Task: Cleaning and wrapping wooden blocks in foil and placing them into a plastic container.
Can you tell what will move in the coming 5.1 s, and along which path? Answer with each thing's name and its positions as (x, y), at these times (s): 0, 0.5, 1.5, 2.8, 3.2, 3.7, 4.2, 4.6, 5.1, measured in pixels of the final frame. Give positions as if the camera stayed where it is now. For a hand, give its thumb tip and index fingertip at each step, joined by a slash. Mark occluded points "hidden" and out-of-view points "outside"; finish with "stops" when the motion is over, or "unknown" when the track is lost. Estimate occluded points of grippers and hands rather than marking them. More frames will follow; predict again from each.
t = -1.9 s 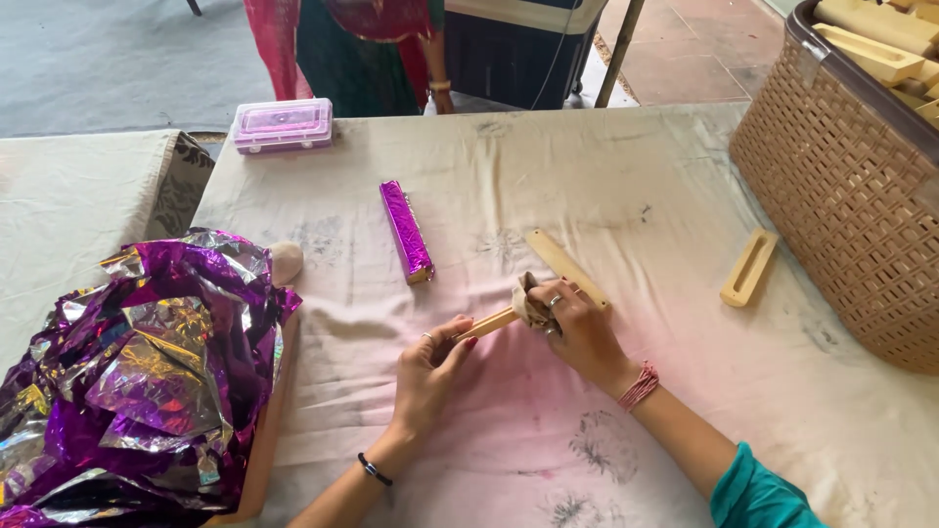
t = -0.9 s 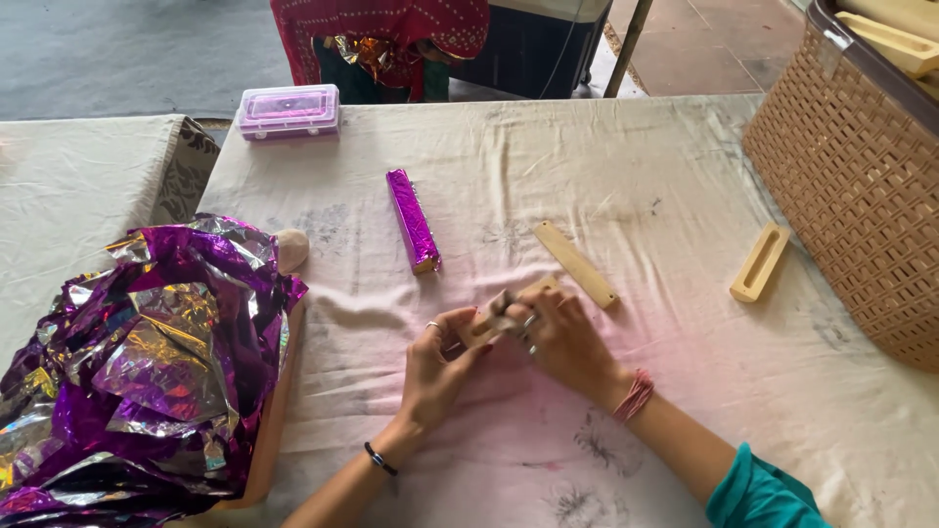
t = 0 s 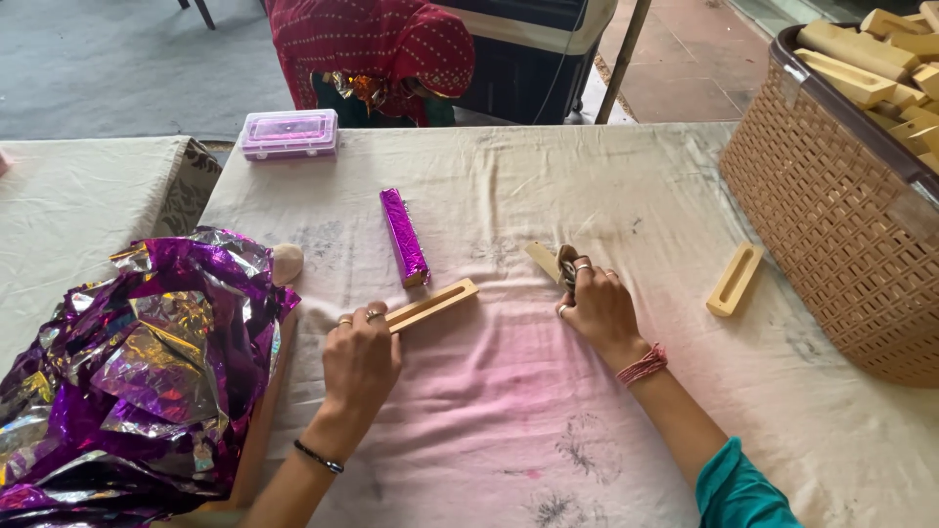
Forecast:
slotted wooden block with rounded back: (558, 273) (509, 303) (513, 318) (509, 313) (508, 316) stops
crumpled beige rag: (568, 273) (539, 298) (504, 316) (494, 334) (524, 310) (492, 338) (551, 306) (533, 294) (519, 296)
left hand: (398, 332)/(383, 309) (499, 326)/(469, 289) (488, 339)/(498, 326) (496, 360)/(495, 314) (498, 356)/(496, 319) (492, 355)/(494, 317) (493, 351)/(500, 319) (490, 346)/(497, 320) (485, 346)/(487, 338)
right hand: (569, 294)/(579, 269) (539, 329)/(529, 292) (513, 335)/(506, 309) (510, 357)/(496, 334) (525, 344)/(511, 317) (519, 354)/(500, 336) (553, 303)/(543, 282) (541, 315)/(529, 285) (532, 320)/(516, 301)

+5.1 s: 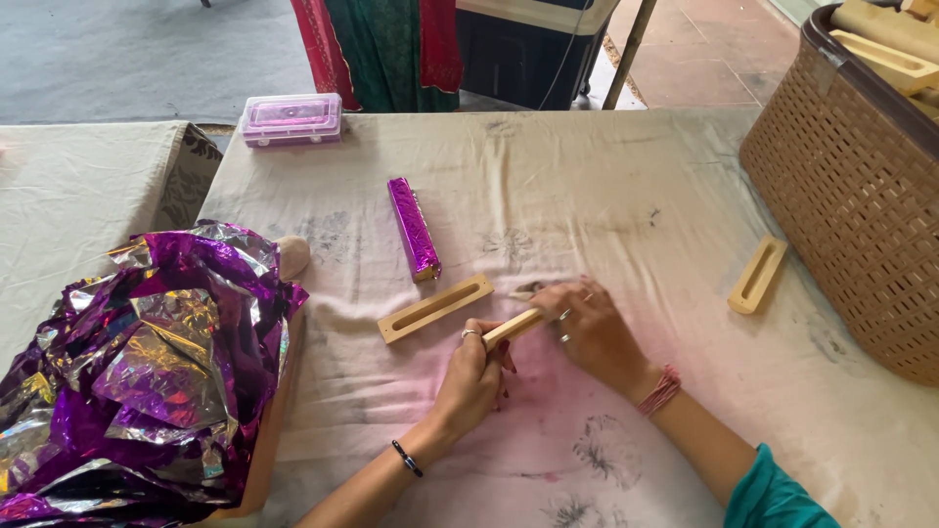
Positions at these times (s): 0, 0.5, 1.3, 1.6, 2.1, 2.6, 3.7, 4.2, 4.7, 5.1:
slotted wooden block with rounded back: (524, 321) (527, 320) (505, 319) (461, 318) (461, 296) (521, 321) (518, 322) (517, 341) (537, 349) (513, 323)
crumpled beige rag: (537, 293) (513, 308) (549, 309) (512, 320) (500, 364) (517, 314) (500, 317) (528, 302) (573, 314) (502, 322)
left hand: (500, 346)/(503, 338) (495, 341)/(502, 337) (477, 326)/(482, 316) (497, 337)/(492, 311) (475, 320)/(480, 295) (493, 326)/(510, 358) (490, 321)/(496, 364) (504, 341)/(511, 355) (514, 346)/(517, 372) (488, 321)/(500, 353)
right hand: (550, 319)/(534, 299) (537, 330)/(513, 313) (557, 328)/(541, 301) (525, 344)/(515, 327) (520, 384)/(500, 369) (530, 346)/(517, 329) (520, 351)/(505, 328) (536, 329)/(519, 307) (592, 282)/(576, 288) (522, 365)/(497, 328)

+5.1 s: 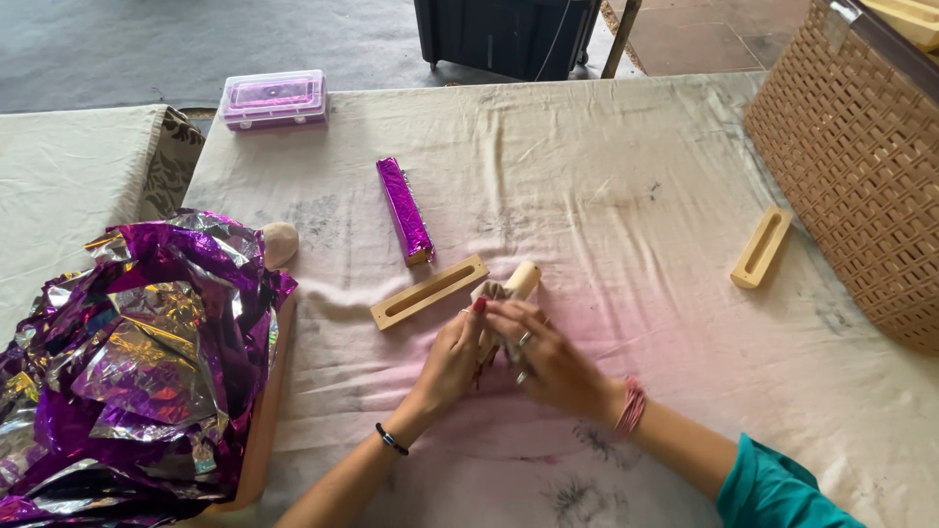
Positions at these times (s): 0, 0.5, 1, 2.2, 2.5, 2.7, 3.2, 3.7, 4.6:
slotted wooden block with rounded back: (506, 305) (508, 301) (511, 317) (514, 302) (495, 318) (487, 311) (454, 304) (509, 339) (519, 352)
crumpled beige rag: (494, 305) (484, 300) (543, 273) (489, 306) (532, 278) (543, 296) (524, 323) (512, 294) (551, 310)
left hand: (481, 304)/(494, 336) (480, 307)/(498, 329) (497, 323)/(516, 313) (488, 317)/(502, 333) (477, 313)/(494, 324) (461, 310)/(478, 333) (484, 316)/(492, 296) (518, 377)/(516, 361) (519, 389)/(532, 363)
right hand: (515, 348)/(489, 310) (519, 337)/(483, 310) (555, 295)/(534, 266) (510, 344)/(492, 322) (545, 305)/(527, 276) (541, 310)/(535, 274) (521, 333)/(515, 303) (523, 321)/(506, 300) (556, 280)/(540, 302)

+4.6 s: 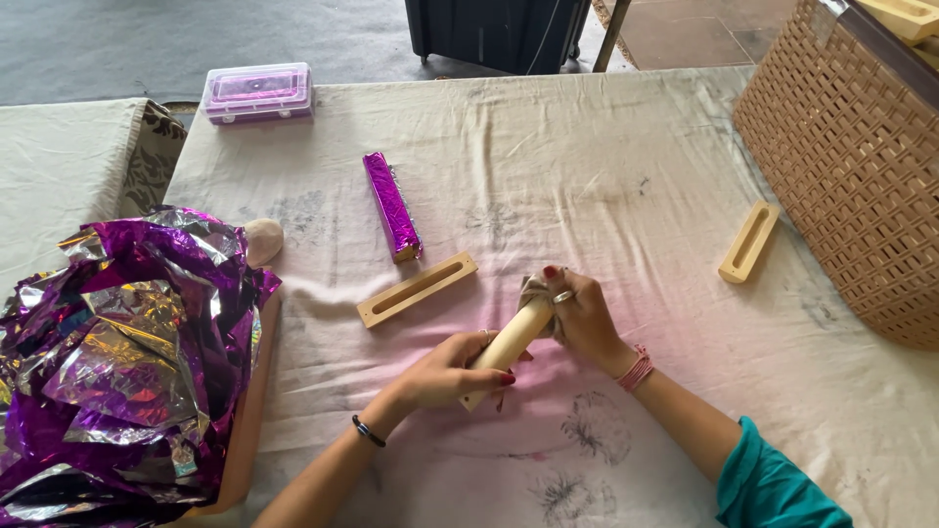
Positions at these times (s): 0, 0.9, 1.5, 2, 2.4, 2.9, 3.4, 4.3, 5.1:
slotted wooden block with rounded back: (509, 346) (512, 321) (497, 299) (508, 308) (504, 299) (506, 316) (526, 284) (500, 319) (489, 315)
crumpled beige rag: (541, 304) (558, 306) (517, 306) (500, 326) (587, 243) (591, 254) stops
left hand: (510, 383)/(523, 357) (505, 356)/(513, 325) (492, 336)/(470, 278) (497, 346)/(470, 278) (499, 326)/(478, 288) (481, 316)/(485, 307) (430, 307)/(416, 279) (479, 345)/(459, 271) (440, 337)/(447, 300)
right hand: (546, 273)/(531, 296) (580, 258)/(547, 283) (517, 320)/(506, 297) (505, 341)/(494, 322) (597, 262)/(602, 225) (521, 318)/(514, 293) (526, 302)/(538, 262) (513, 329)/(506, 296) (508, 335)/(494, 302)

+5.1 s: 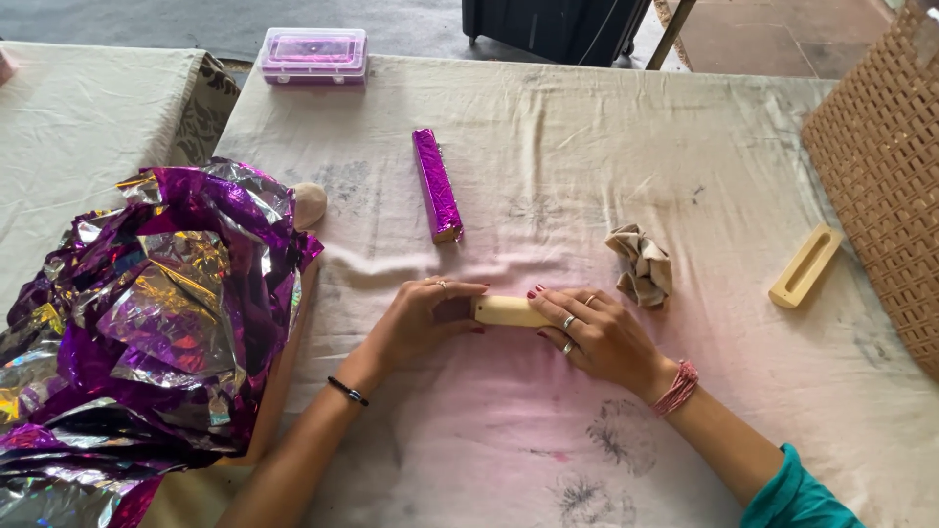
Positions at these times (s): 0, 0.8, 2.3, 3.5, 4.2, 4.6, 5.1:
slotted wooden block with rounded back: (528, 311) (526, 313) (585, 299) (585, 299) (585, 299) (585, 299) (572, 301)
silver and purple foil sheet: hidden hidden (196, 296) (144, 213) (531, 287) (514, 311) (495, 308)
left hand: (474, 326)/(486, 290) (478, 329)/(485, 297) (176, 277)/(139, 237) (235, 289)/(172, 242) (491, 288)/(470, 238) (539, 368)/(533, 293) (504, 327)/(489, 268)
right hand: (542, 333)/(533, 298) (539, 336)/(534, 297) (231, 265)/(196, 208) (261, 115)/(239, 125) (619, 265)/(616, 258) (606, 280)/(601, 257) (561, 324)/(568, 272)

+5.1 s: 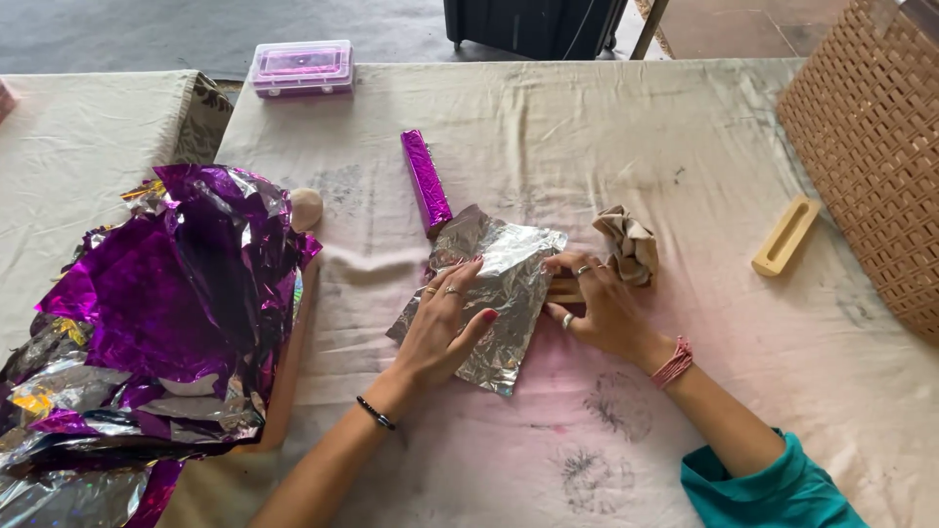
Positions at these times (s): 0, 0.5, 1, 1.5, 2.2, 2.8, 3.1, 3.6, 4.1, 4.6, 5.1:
slotted wooden block: hidden hidden hidden (624, 218) (541, 292) (548, 289) (557, 288) (553, 297) (552, 298) (553, 297) hidden
slotted wooden block with rounded back: (565, 290) (568, 298) (597, 250) (628, 201) (531, 276) (547, 286) (560, 292) (551, 291) (548, 290) (552, 285) (540, 324)
silver and purple foil sheet: (484, 296) (487, 303) (497, 303) (517, 330) (542, 301) stops
left hand: (494, 314)/(477, 259) (497, 320)/(475, 258) (517, 344)/(495, 275) (537, 281)/(503, 258) (483, 268)/(467, 232) (523, 297)/(508, 245) (525, 300)/(519, 263) (511, 298)/(506, 266) (506, 307)/(502, 273) (503, 305)/(501, 272) (480, 339)/(481, 302)
right hand: (551, 310)/(553, 259) (560, 316)/(568, 272) (598, 283)/(612, 237) (635, 244)/(647, 214) (572, 304)/(564, 266) (576, 295)/(569, 261) (592, 295)/(585, 263) (584, 303)/(580, 267) (586, 303)/(575, 266) (601, 302)/(586, 271) (589, 344)/(574, 312)

